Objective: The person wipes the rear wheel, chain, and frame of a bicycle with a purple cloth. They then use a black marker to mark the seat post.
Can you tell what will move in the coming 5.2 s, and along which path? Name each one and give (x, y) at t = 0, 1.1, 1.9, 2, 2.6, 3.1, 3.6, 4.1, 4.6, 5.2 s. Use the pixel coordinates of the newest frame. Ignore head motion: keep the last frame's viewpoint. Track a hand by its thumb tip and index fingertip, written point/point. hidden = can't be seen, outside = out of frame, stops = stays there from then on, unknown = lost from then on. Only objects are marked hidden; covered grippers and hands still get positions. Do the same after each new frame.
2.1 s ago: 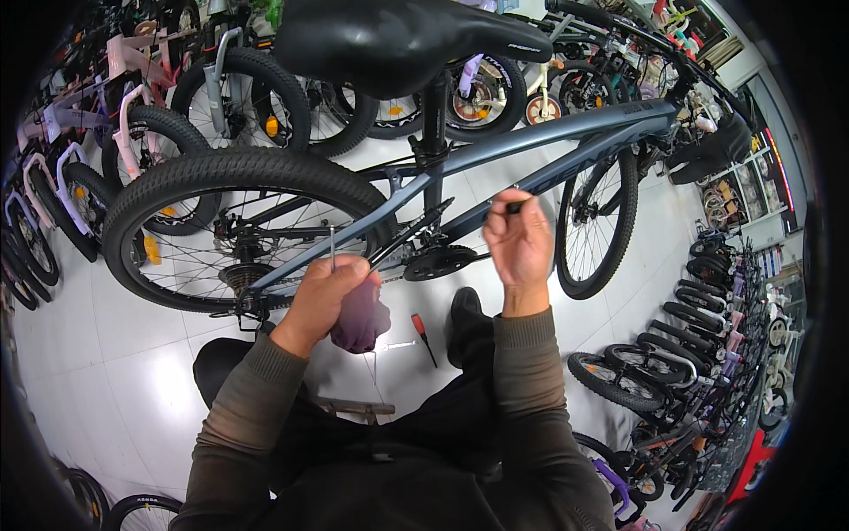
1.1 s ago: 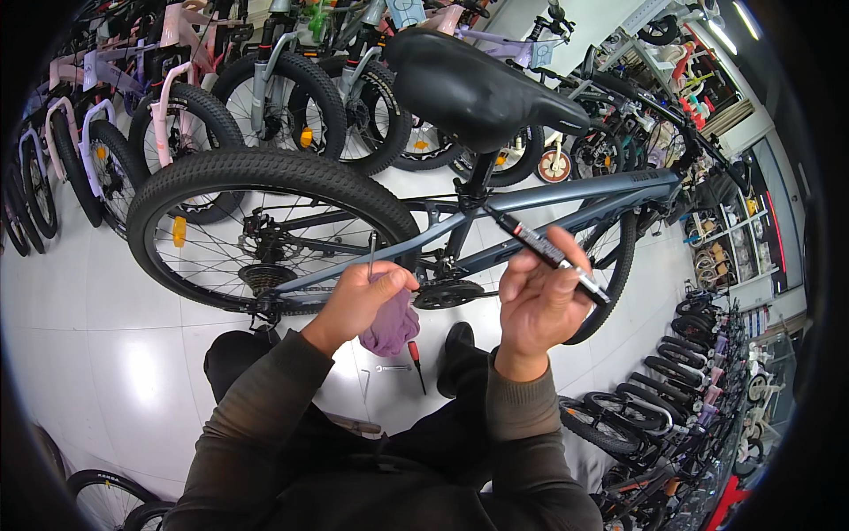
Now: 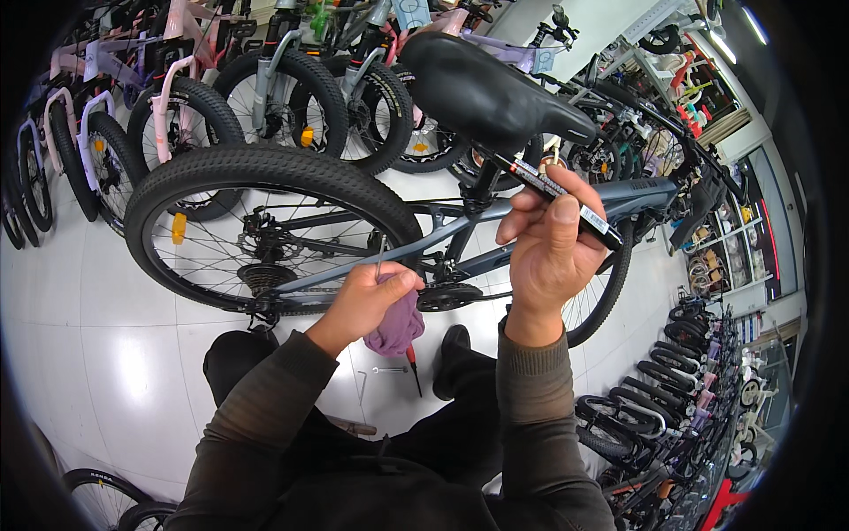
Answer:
black marker: (554, 196) (553, 202) (449, 294) (430, 302) (415, 314) (416, 324) (412, 310) (422, 313) (429, 311) (523, 285)
black marker cap: hidden hidden hidden hidden (509, 308) (459, 271) (454, 277) (443, 300) (449, 278) (460, 239)
purple cloth: (395, 324) hidden (399, 331) (397, 337) (384, 347) (380, 352) (382, 339) (391, 342) (396, 343) (418, 309)
silver hex key: (381, 255) hidden (385, 262) (385, 262) (386, 265) (393, 275) (386, 258) (394, 267) (389, 262) (385, 198)
right hand: (569, 200)/(553, 165) (561, 206)/(551, 171) (428, 292)/(443, 265) (414, 312)/(419, 286) (481, 306)/(484, 278) (472, 257)/(460, 242) (465, 272)/(455, 254) (440, 309)/(454, 291) (430, 307)/(420, 295) (482, 284)/(523, 276)

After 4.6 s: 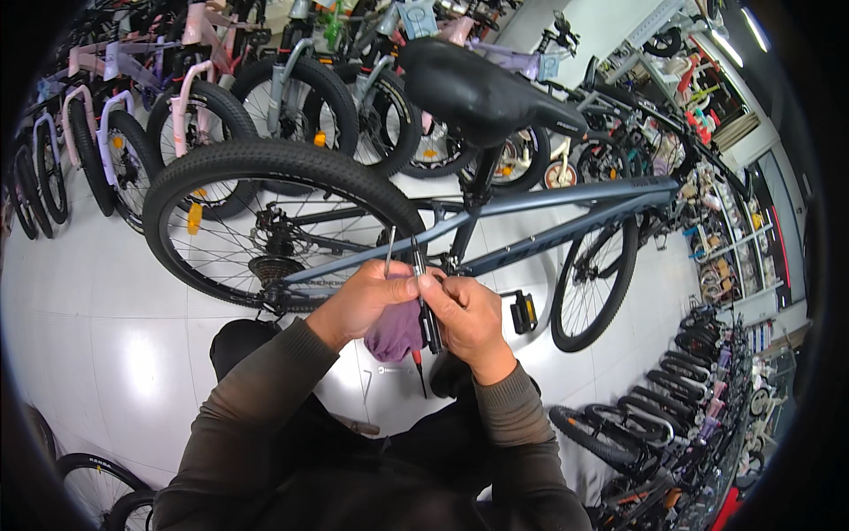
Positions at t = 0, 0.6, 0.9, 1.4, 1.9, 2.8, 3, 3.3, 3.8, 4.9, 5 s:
black marker: (426, 299) (509, 265) (483, 225) (479, 219) stops
black marker cap: (445, 266) (451, 223) (411, 200) (400, 198) (400, 199) (404, 203) stops
purple cloth: (394, 329) (410, 288) (385, 255) (375, 254) (375, 255) stops
silver hex key: (389, 251) (381, 185) (348, 175) (337, 172) (339, 173) (344, 176) stops
left hand: (423, 278)/(437, 284) (433, 226)/(444, 232) (395, 198)/(405, 210) (387, 198)/(394, 211) (388, 199)/(394, 213) (393, 204)/(398, 217) stops
right hand: (427, 295)/(416, 281) (470, 264)/(509, 256) (453, 226)/(482, 201) (452, 209)/(477, 188) (452, 208)/(476, 187) (456, 209)/(480, 188) stops

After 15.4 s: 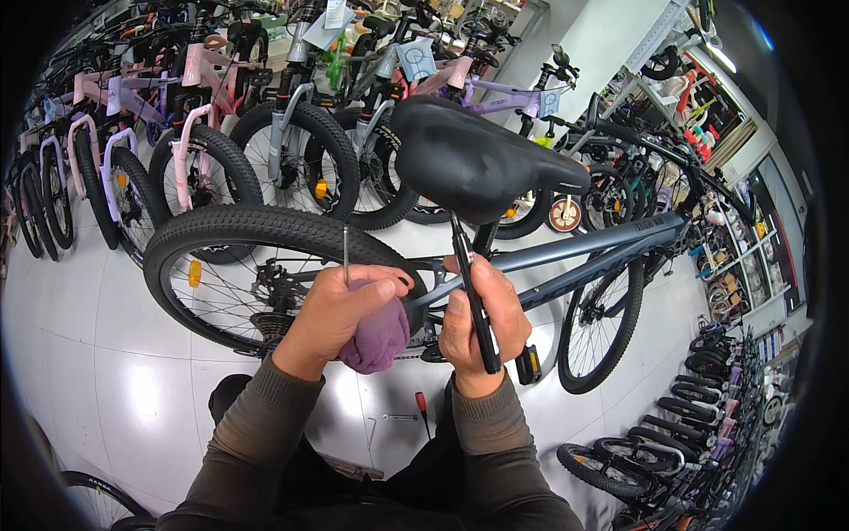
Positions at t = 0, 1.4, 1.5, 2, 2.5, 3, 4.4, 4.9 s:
black marker: (475, 293) (475, 293) (476, 295) (475, 294) (476, 295) (509, 337) (537, 390) (555, 380)
black marker cap: (402, 281) (402, 283) (401, 282) (403, 283) (402, 283) (414, 288) (495, 372) (479, 341)
purple cloth: (375, 333) (376, 335) (375, 335) (377, 335) (376, 335) (381, 349) (457, 416) (452, 379)
silver hex key: (346, 254) (345, 255) (346, 255) (347, 256) (346, 255) (343, 258) (447, 337) (437, 305)
left hand: (391, 285)/(402, 287) (391, 284)/(400, 294) (391, 284)/(400, 294) (393, 284)/(400, 295) (394, 287)/(400, 297) (392, 295)/(407, 296) (479, 369)/(493, 359) (471, 341)/(478, 333)
right hand: (450, 290)/(476, 264) (450, 288)/(475, 264) (451, 287)/(477, 263) (449, 287)/(475, 262) (451, 289)/(476, 266) (490, 332)/(507, 308) (509, 399)/(535, 364) (554, 382)/(537, 356)

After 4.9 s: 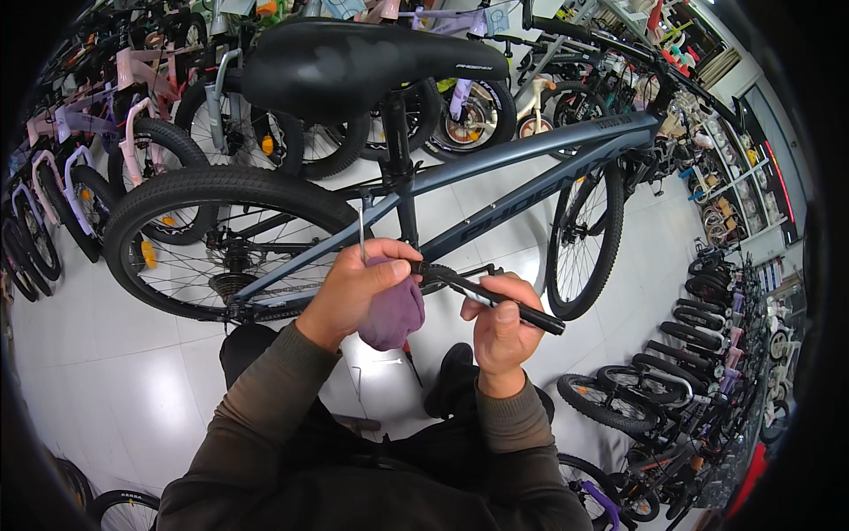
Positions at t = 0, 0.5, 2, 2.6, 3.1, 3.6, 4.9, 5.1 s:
black marker: (507, 305) (456, 285) (474, 294) (513, 271) (512, 370) (509, 402) hidden hidden
black marker cap: (417, 267) (426, 279) (423, 295) hidden hidden hidden hidden hidden
purple cloth: (393, 313) (395, 319) (397, 334) (384, 319) (380, 321) (385, 367) (391, 378) (390, 379)
silver hex key: (362, 232) (376, 249) (370, 253) (363, 247) (368, 251) (378, 310) (385, 324) (383, 324)
left hand: (405, 267)/(416, 258) (415, 285)/(421, 267) (404, 291)/(407, 288) (394, 276)/(402, 275) (393, 278)/(400, 278) (400, 332)/(404, 332) (409, 347)/(412, 347) (407, 346)/(410, 347)
right hand: (503, 308)/(484, 278) (421, 295)/(440, 258) (453, 288)/(439, 287) (505, 270)/(502, 261) (500, 421)/(499, 427) (505, 409)/(503, 405) (483, 407)/(482, 403) (476, 417)/(474, 416)

